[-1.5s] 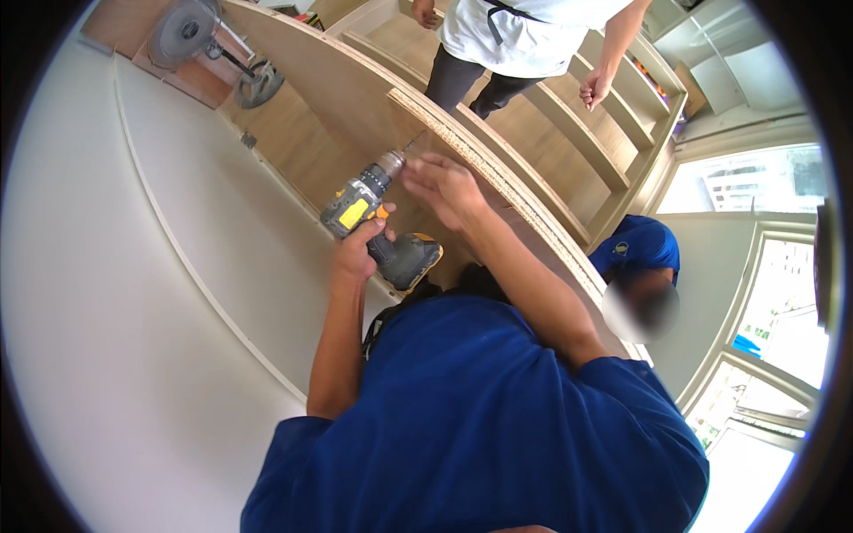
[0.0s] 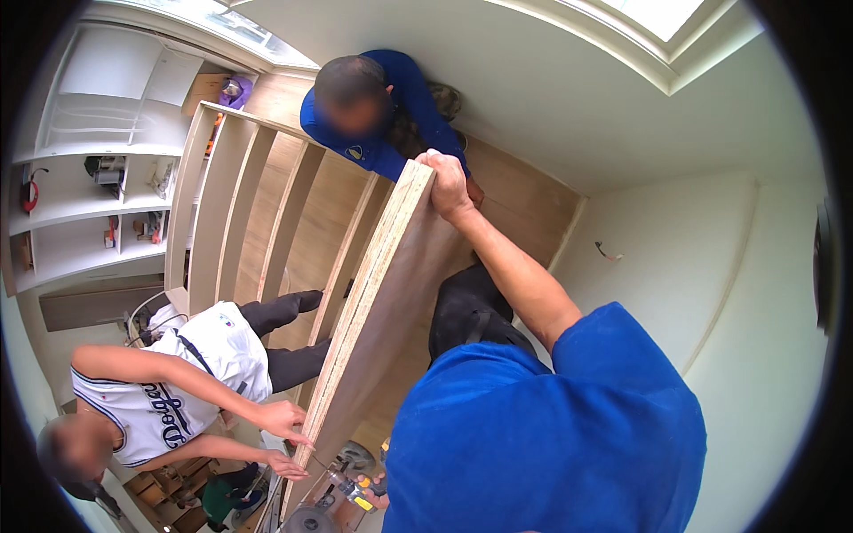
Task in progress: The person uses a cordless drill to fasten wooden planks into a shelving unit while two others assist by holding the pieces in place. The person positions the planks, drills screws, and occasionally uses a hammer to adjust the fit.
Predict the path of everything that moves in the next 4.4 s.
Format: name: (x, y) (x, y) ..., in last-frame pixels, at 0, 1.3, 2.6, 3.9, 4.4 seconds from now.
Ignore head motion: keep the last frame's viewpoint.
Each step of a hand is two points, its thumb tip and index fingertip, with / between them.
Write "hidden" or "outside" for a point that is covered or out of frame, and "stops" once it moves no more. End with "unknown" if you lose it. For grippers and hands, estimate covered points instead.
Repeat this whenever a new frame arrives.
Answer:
gray and yellow cordless drill: (360, 493) (384, 475) (376, 477) stops
large plywood panel: (380, 320) (390, 348) (395, 330) (403, 310) (401, 322)
left hand: (351, 471)/(346, 466) (386, 471)/(375, 464) stops
right hand: (427, 157)/(414, 170) (471, 102)/(453, 105) (483, 80)/(464, 79) (502, 62)/(485, 67) (495, 75)/(484, 86)

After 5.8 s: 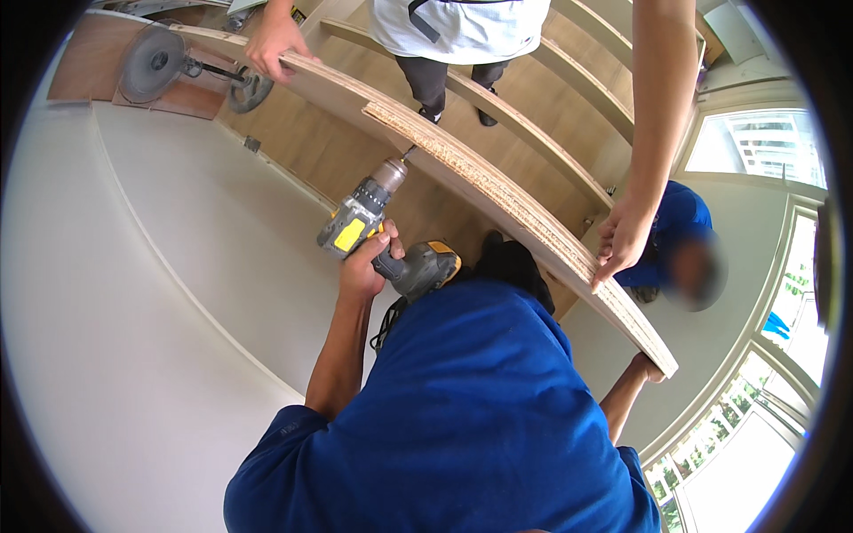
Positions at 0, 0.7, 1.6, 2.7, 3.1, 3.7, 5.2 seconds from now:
gray and yellow cordless drill: (363, 227) (396, 246) (627, 374) (713, 348) (687, 368) (531, 333) (443, 286)
large plywood panel: (473, 187) (471, 183) (592, 277) (608, 293) (594, 288) (594, 251) (574, 176)
left hand: (382, 238)/(388, 220) (398, 261)/(398, 245) (620, 397)/(641, 336) (702, 364)/(722, 332) (675, 378)/(690, 348) (552, 328)/(532, 299) (457, 297)/(442, 282)
right hand: (671, 360)/(668, 351) (657, 351)/(658, 340) (648, 332)/(648, 326) (649, 337)/(647, 332) (646, 334)/(642, 327) (664, 320)/(657, 313) (667, 255)/(648, 242)

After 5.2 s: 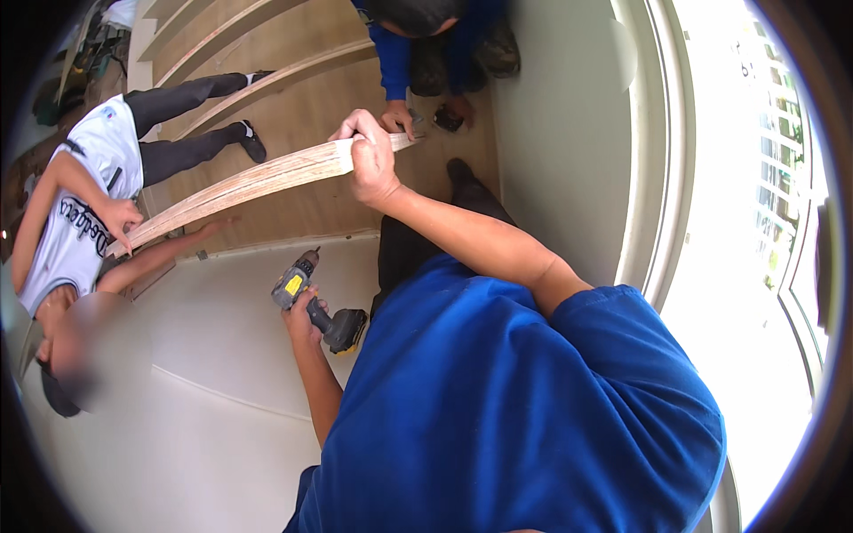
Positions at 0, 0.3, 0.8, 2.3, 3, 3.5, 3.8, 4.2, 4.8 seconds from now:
gray and yellow cordless drill: (301, 289) (309, 275) (321, 282) (365, 225) (386, 296) (386, 291) (387, 287) (426, 282) (483, 297)
large plywood panel: (253, 187) (227, 227) (253, 206) (325, 177) stops
left hand: (312, 289)/(305, 283) (317, 273)/(311, 266) (319, 273)/(324, 268) (354, 243)/(382, 209) (368, 299)/(412, 288) (369, 295)/(413, 282) (369, 291)/(413, 281) (398, 281)/(444, 285) (428, 319)/(470, 331)
right hand: (356, 136)/(347, 138) (367, 168)/(359, 157) (461, 118)/(438, 110) (502, 162)/(502, 160) (463, 251)/(462, 241) (454, 256)/(454, 246) (451, 251)/(451, 241) (491, 292)/(482, 251) (459, 324)/(480, 288)

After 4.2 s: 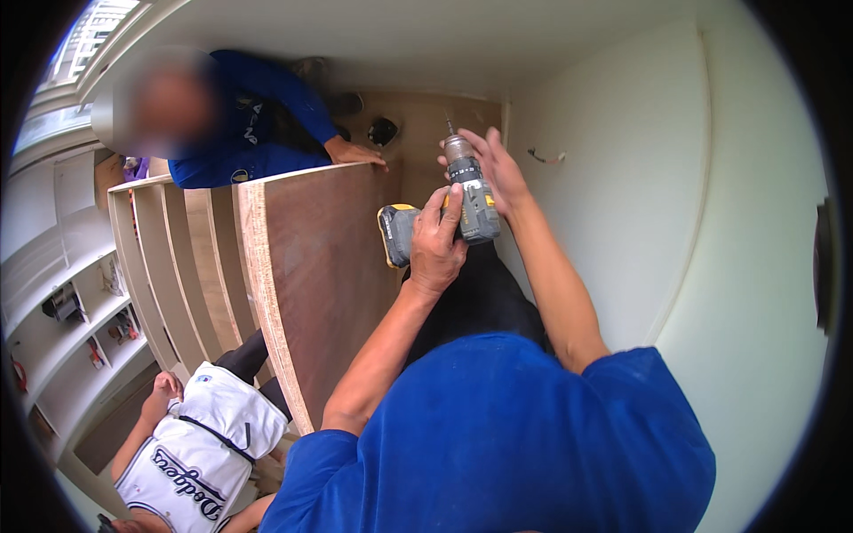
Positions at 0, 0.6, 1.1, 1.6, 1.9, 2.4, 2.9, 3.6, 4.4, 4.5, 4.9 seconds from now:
gray and yellow cordless drill: (467, 203) (494, 143) (480, 160) (488, 145) (491, 137) (467, 126) (488, 138) (474, 162) stops
large plywood panel: (320, 273) (320, 273) (320, 273) (320, 273) (320, 273) (329, 218) (294, 216) (332, 219) (318, 230) stops
left hand: (460, 231)/(456, 182) (500, 211)/(511, 163) (414, 216)/(407, 201) (414, 168)/(414, 155) (405, 163)/(405, 152) (402, 164)/(397, 160) (399, 160)/(394, 157) (409, 170)/(402, 166) (394, 170)/(389, 168) stops
right hand: (494, 134)/(455, 137) (517, 176)/(488, 144) (480, 162)/(472, 151) (482, 145)/(476, 139) (489, 122)/(482, 117) (470, 98)/(467, 101) (487, 133)/(484, 121) (472, 160)/(470, 154) stops

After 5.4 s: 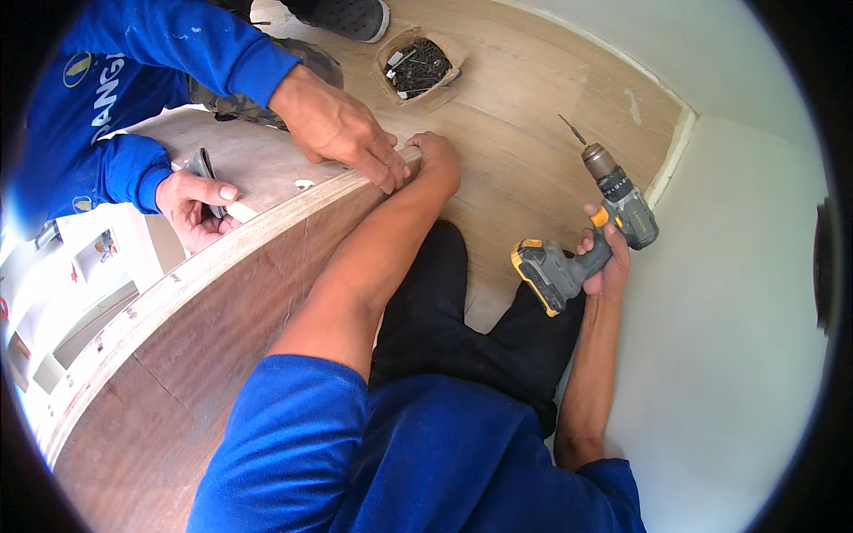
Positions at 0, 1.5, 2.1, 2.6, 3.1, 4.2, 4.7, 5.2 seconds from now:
gray and yellow cordless drill: (608, 224) (602, 226) (602, 221) (598, 224) (599, 224) (600, 222) (598, 209) (597, 215)
large plywood panel: (213, 344) (235, 321) (223, 347) stops
left hand: (436, 166)/(432, 155) (468, 174)/(458, 154) (472, 244)/(465, 200) (477, 243)/(471, 199) (479, 245)/(473, 200) (478, 261)/(475, 224) (464, 293)/(457, 265) (435, 315)/(424, 315)
right hand: (608, 225)/(605, 204) (604, 230)/(598, 201) (603, 230)/(595, 202) (600, 228)/(591, 203) (601, 227)/(591, 201) (602, 223)/(595, 196) (600, 210)/(583, 187) (600, 218)/(591, 191)

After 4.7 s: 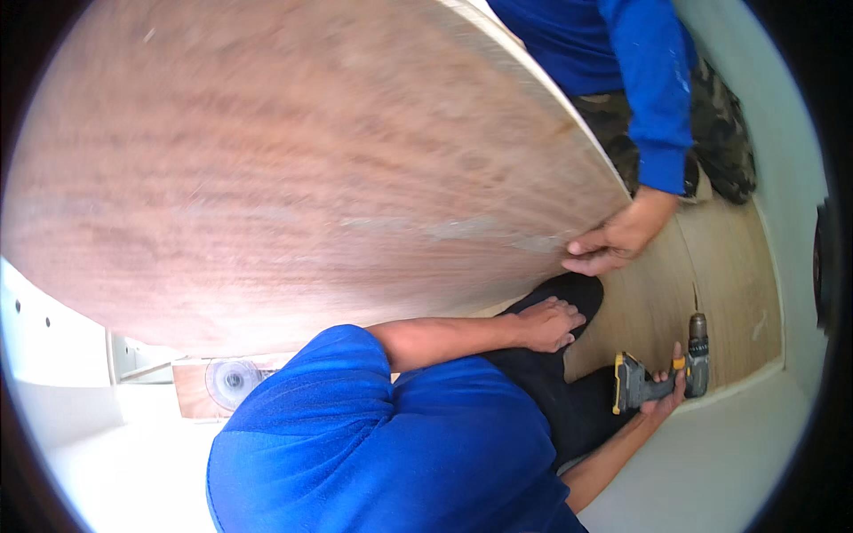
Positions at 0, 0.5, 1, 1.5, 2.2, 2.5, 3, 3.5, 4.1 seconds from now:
left hand: (565, 341)/(577, 320) (542, 335)/(531, 328) (633, 300)/(632, 290) (606, 327)/(604, 315) (594, 315)/(596, 304) (594, 311)/(596, 301) (594, 310)/(598, 295) (594, 318)/(597, 300) (575, 301)/(578, 291)

